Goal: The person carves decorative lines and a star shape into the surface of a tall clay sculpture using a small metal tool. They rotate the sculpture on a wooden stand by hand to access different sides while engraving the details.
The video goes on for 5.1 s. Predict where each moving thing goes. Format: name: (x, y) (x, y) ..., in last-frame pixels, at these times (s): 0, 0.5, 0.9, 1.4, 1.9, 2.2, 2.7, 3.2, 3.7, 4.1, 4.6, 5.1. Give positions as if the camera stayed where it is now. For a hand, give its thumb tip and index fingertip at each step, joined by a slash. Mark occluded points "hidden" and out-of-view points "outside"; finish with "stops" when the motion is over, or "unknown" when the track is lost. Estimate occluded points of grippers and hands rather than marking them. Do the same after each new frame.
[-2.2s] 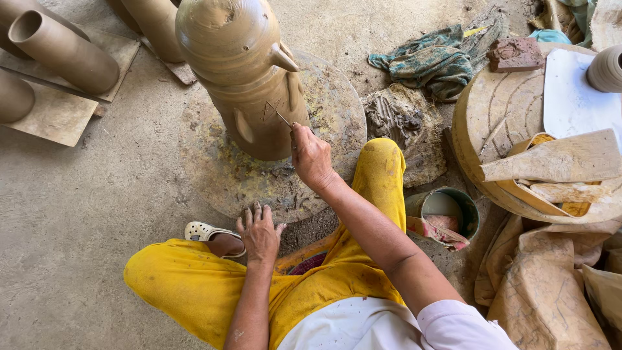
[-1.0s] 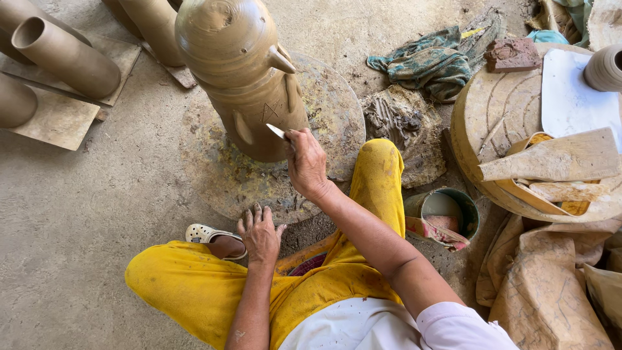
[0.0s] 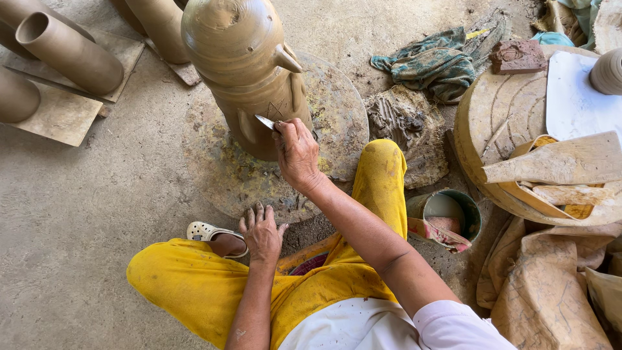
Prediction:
small metal carving knife: (267, 122) (272, 123) (276, 122) (280, 122) (286, 121) (288, 121) (288, 121) (355, 133) (353, 140) (354, 137) (366, 133) (359, 135)
tall clay sculpture: (248, 75) (248, 75) (248, 75) (248, 75) (248, 75) (248, 75) (248, 75) (248, 75) (257, 84) (250, 86) (257, 84) (256, 83)
left hand: (286, 227)/(268, 207) (286, 227)/(268, 206) (286, 226)/(268, 206) (285, 226)/(268, 206) (285, 225)/(267, 205) (285, 226)/(267, 206) (284, 226)/(267, 206) (274, 228)/(261, 205) (264, 233)/(248, 206) (252, 222)/(219, 227) (258, 216)/(238, 217) (250, 208)/(246, 208)
right hand: (277, 133)/(280, 126) (281, 133)/(284, 127) (286, 132)/(288, 127) (290, 133)/(291, 124) (294, 130)/(297, 124) (296, 129)/(299, 124) (295, 128)/(299, 124) (359, 137)/(359, 134) (354, 145)/(354, 139) (359, 144)/(359, 139) (368, 143)/(366, 133) (365, 144)/(363, 136)

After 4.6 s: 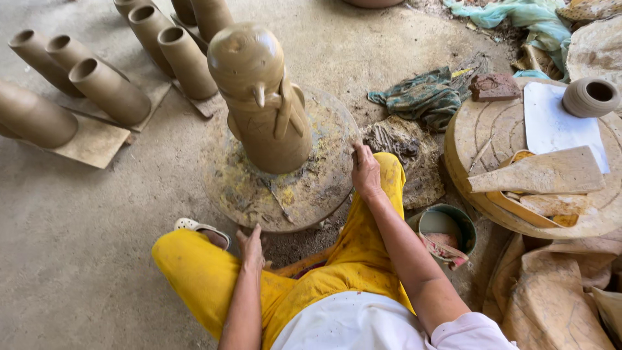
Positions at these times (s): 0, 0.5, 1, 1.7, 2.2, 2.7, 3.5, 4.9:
small metal carving knife: (353, 145) (347, 146) (331, 152) (305, 176) (284, 161) (285, 155) stops
left hand: (258, 225)/(239, 228) (251, 218)/(247, 221) (257, 225)/(250, 223) (277, 232)/(274, 237) (257, 231)/(237, 222) (259, 235)/(226, 210) (264, 234)/(230, 212) (275, 233)/(246, 209)
right hand: (355, 153)/(353, 145) (353, 154)/(351, 147) (339, 158)/(336, 151) (304, 177)/(305, 173) (287, 172)/(288, 165) (288, 166)/(288, 159) stops

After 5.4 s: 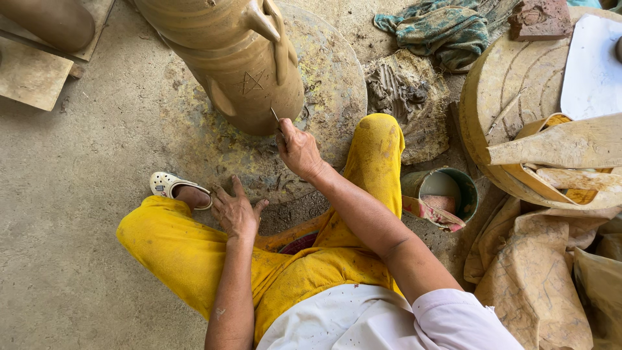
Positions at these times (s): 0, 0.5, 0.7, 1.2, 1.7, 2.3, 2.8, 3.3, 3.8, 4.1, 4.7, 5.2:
small metal carving knife: (276, 117) (276, 121) (276, 122) (275, 124) (285, 113) (281, 110) (282, 109) (281, 109) (281, 109) (282, 109) (286, 111) (288, 111)
right hand: (279, 132)/(280, 127) (279, 136)/(281, 132) (278, 137)/(281, 134) (278, 138)/(282, 136) (291, 124)/(291, 118) (289, 122)/(289, 108) (289, 121)/(289, 107) (290, 120)/(289, 106) (290, 120)/(289, 105) (292, 120)/(290, 106) (295, 122)/(293, 109) (297, 123)/(295, 109)

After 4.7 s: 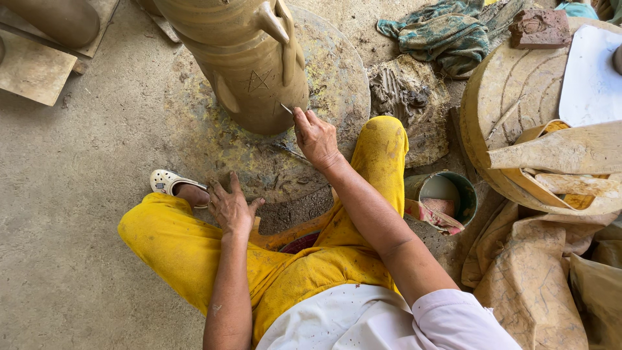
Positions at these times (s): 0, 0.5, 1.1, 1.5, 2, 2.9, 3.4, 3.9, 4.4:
small metal carving knife: (289, 111) (290, 111) (293, 112) (293, 113) (295, 116) (295, 108) (294, 107) (283, 118) (275, 119)
right hand: (298, 122)/(296, 109) (299, 123)/(298, 109) (301, 125)/(299, 111) (302, 125)/(300, 111) (305, 128)/(304, 116) (300, 119)/(299, 103) (298, 117)/(296, 105) (294, 125)/(291, 114) (283, 128)/(282, 113)

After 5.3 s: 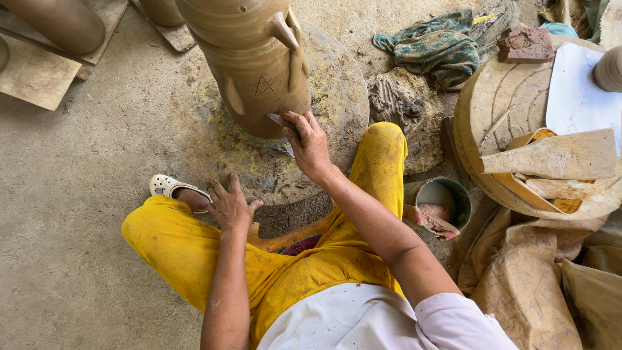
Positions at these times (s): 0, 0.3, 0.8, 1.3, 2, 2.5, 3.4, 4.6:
small metal carving knife: (278, 120) (278, 120) (277, 120) (278, 120) (281, 119) (285, 118) (291, 117) (324, 120)
left hand: (263, 203)/(232, 174) (262, 203)/(231, 173) (256, 203)/(227, 172) (248, 203)/(222, 172) (242, 203)/(214, 175) (238, 202)/(211, 174) stops
right hand: (286, 129)/(285, 115) (285, 128)/(284, 114) (285, 128)/(284, 114) (285, 128)/(284, 112) (289, 127)/(288, 113) (293, 127)/(292, 112) (300, 124)/(298, 110) (320, 116)/(314, 109)

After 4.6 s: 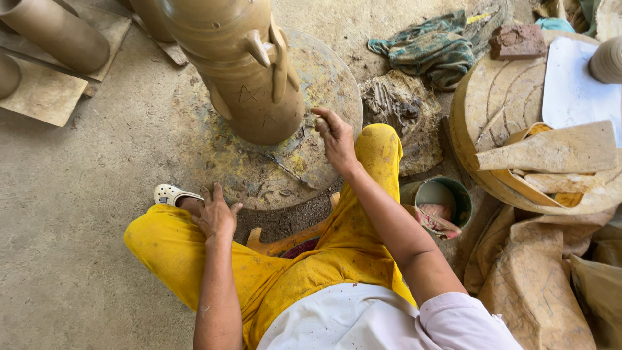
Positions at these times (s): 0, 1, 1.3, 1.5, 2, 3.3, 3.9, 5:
small metal carving knife: (321, 124) (293, 112) (293, 109) (292, 107) (292, 106) (290, 108) (289, 113) (285, 119)
left hand: (241, 206)/(216, 184) (257, 214)/(230, 185) (262, 212)/(235, 185) (263, 211)/(236, 186) (266, 211)/(238, 186) (276, 211)/(246, 189) (282, 210)/(249, 189) (285, 209)/(253, 192)
right hand: (316, 121)/(310, 114) (297, 133)/(298, 110) (295, 129)/(296, 107) (294, 129)/(295, 106) (293, 126)/(295, 105) (292, 126)/(292, 111) (291, 131)/(291, 115) (287, 139)/(287, 125)

